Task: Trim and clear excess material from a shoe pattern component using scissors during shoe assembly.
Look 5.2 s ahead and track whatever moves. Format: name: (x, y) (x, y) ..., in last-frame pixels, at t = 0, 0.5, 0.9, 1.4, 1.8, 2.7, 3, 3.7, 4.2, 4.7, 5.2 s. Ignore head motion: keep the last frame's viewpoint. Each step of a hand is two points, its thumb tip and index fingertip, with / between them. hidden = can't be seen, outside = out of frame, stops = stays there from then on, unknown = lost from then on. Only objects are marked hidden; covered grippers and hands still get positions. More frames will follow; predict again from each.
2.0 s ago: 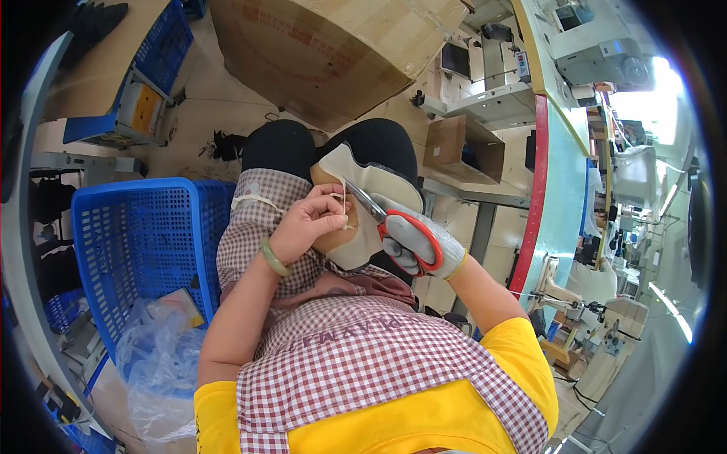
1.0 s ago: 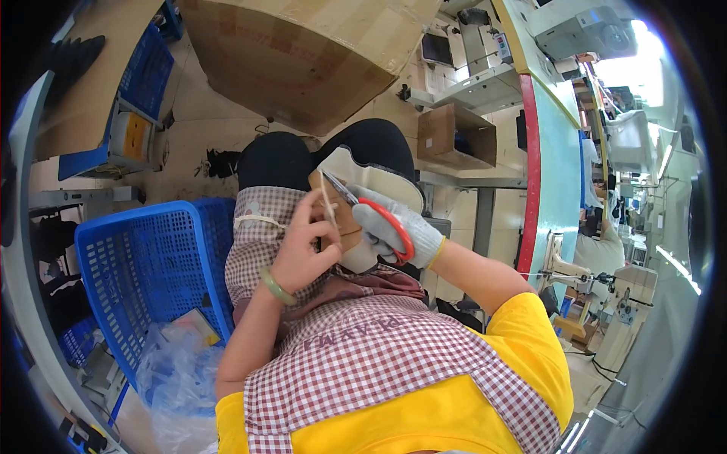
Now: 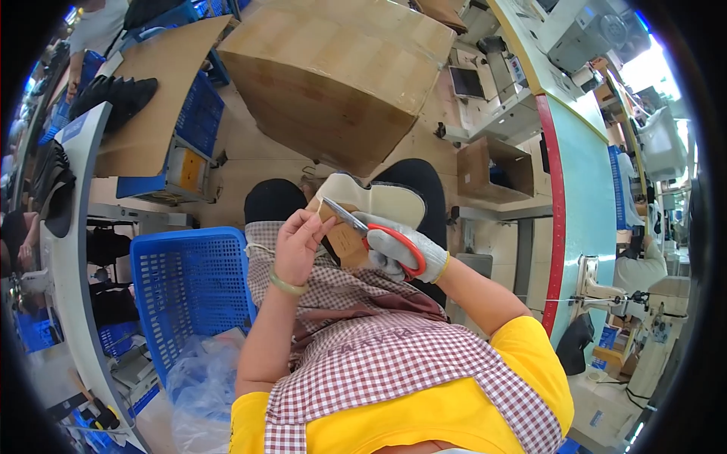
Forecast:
red-handled scissors: (369, 232) (364, 248) (387, 266) (390, 264) (408, 255) (444, 205) (437, 199) (420, 183) (446, 82) (405, 72) (410, 88)
shoe upper with cream and tan lining: (363, 216) (340, 216) (362, 226) (373, 234) (385, 237) (388, 225) (388, 251) (352, 221) (352, 72) (373, 60) (383, 57)
thin cream trimming strip: (318, 210) (330, 228) (359, 240) (372, 248) (312, 256) hidden hidden hidden hidden hidden hidden
left hand: (315, 217)/(316, 223) (337, 244)/(339, 246) (363, 265)/(364, 269) (375, 283)/(373, 286) (291, 253)/(299, 253) (378, 220)/(397, 200) (353, 242)/(386, 223) (319, 224)/(318, 211) (265, 112)/(244, 87) (298, 188)/(296, 183) (301, 179)/(299, 176)
right hand: (371, 231)/(357, 222) (376, 246)/(354, 235) (405, 263)/(375, 262) (402, 266)/(382, 263) (416, 255)/(401, 249) (439, 205)/(427, 186) (397, 199)/(374, 181) (403, 201)/(400, 169) (417, 83)/(435, 60) (402, 68)/(405, 73) (407, 78)/(420, 68)

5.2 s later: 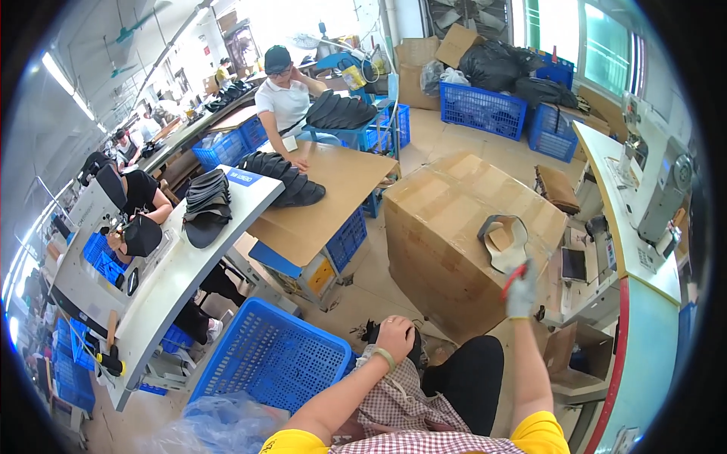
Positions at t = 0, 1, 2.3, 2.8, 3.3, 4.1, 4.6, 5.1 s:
red-handled scissors: (516, 275) (424, 338) (426, 339) (426, 340) (425, 340) (432, 339) (432, 341) (420, 346)
left hand: (412, 330)/(411, 327) (398, 330)/(397, 328) stops
right hand: (515, 266)/(527, 258) (428, 341)/(429, 335) (429, 341)/(430, 335) (429, 342)/(429, 334) (429, 342)/(429, 334) (432, 340)/(433, 333) (431, 340)/(433, 333) (422, 347)/(424, 340)

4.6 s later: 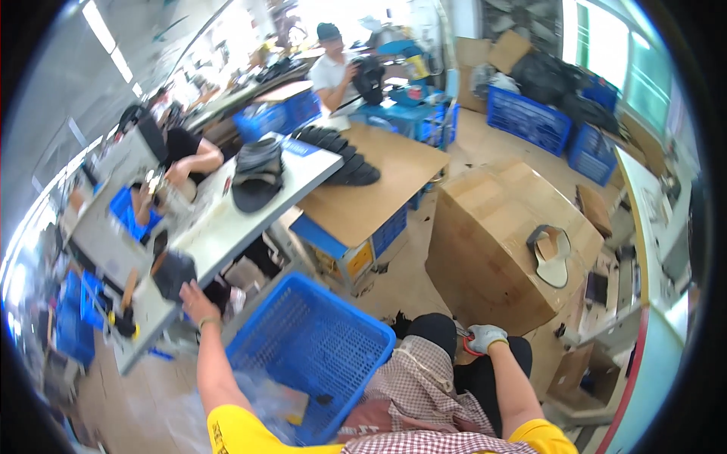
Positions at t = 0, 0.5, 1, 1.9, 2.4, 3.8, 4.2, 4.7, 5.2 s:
red-handled scissors: (468, 339) (455, 343) (462, 326) (512, 384) (525, 397) (549, 348) (559, 360) (560, 363) (552, 356)
shoe upper with cream and tan lining: (174, 274) (166, 276) (239, 280) (496, 385) (495, 394) (504, 359) (514, 362) (521, 363) (509, 357)
thin cream trimming strip: hidden hidden hidden hidden (461, 380) (461, 380) (489, 367) hidden hidden
left hand: (200, 305)/(186, 286) (179, 295)/(174, 285) (231, 285)/(232, 278) (453, 430)/(454, 435) (462, 354)/(458, 356) (470, 384)/(463, 363) (451, 356)/(454, 350) (469, 365)/(485, 350) (480, 371)/(480, 368)
right hand: (468, 339)/(469, 332) (457, 344)/(459, 338) (456, 334)/(463, 324) (499, 395)/(520, 366) (512, 404)/(526, 385) (539, 343)/(546, 337) (550, 353)/(555, 349) (552, 357)/(557, 352) (548, 350)/(547, 348)

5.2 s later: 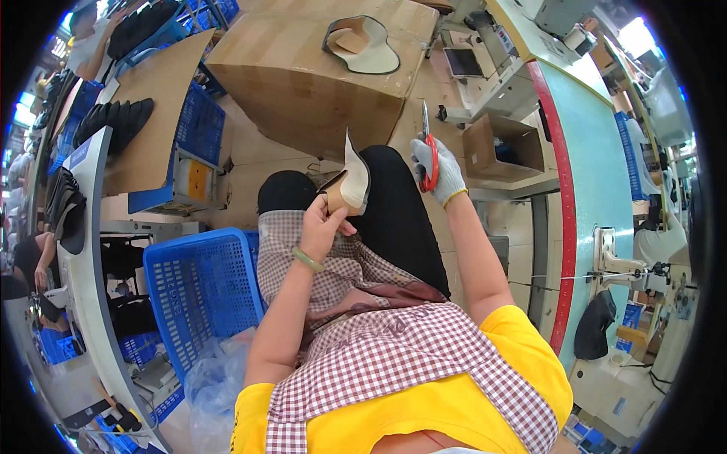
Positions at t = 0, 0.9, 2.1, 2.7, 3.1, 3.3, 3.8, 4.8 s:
red-handled scissors: (429, 145) (395, 241) (379, 250) (384, 251) (387, 235) (393, 247) (396, 259) (398, 245)
shoe upper with cream and tan lining: (346, 182) (332, 183) (346, 188) (351, 187) (354, 189) (354, 199) (350, 213) (348, 215)
thin cream trimming strip: hidden hidden (348, 215) (364, 221) (371, 226) (369, 242) (344, 236) hidden
left hand: (346, 207)/(345, 202) (333, 215)/(333, 210) (349, 230)/(350, 227) (367, 242)/(367, 239) (371, 260)/(371, 258) (364, 279)/(364, 276) (323, 254)/(322, 254) (359, 237)/(356, 235)
right hand: (417, 142)/(418, 140) (406, 239)/(380, 230) (391, 239)/(370, 233) (393, 240)/(377, 232) (396, 225)/(380, 224) (399, 239)/(389, 230) (397, 259)/(390, 245) (399, 247)/(392, 233)

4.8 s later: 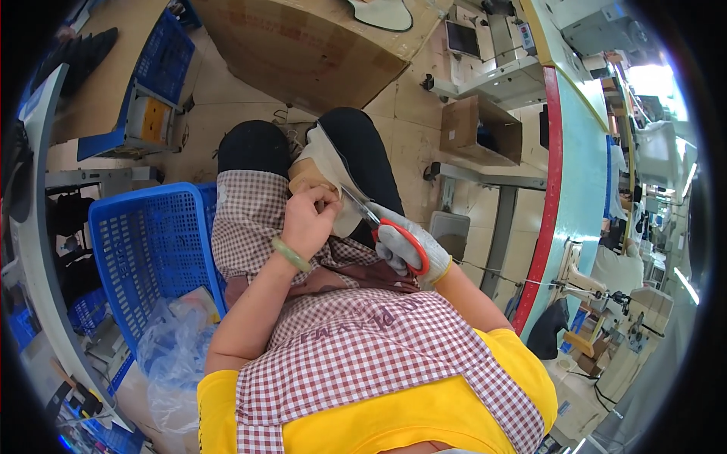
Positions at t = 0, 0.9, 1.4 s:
red-handled scissors: (379, 225) (379, 219) (367, 198)
left hand: (335, 206)/(331, 204) (342, 206)/(338, 204) (347, 217)/(344, 213)
right hand: (383, 230)/(372, 208) (378, 224)/(372, 202) (363, 195)/(364, 205)

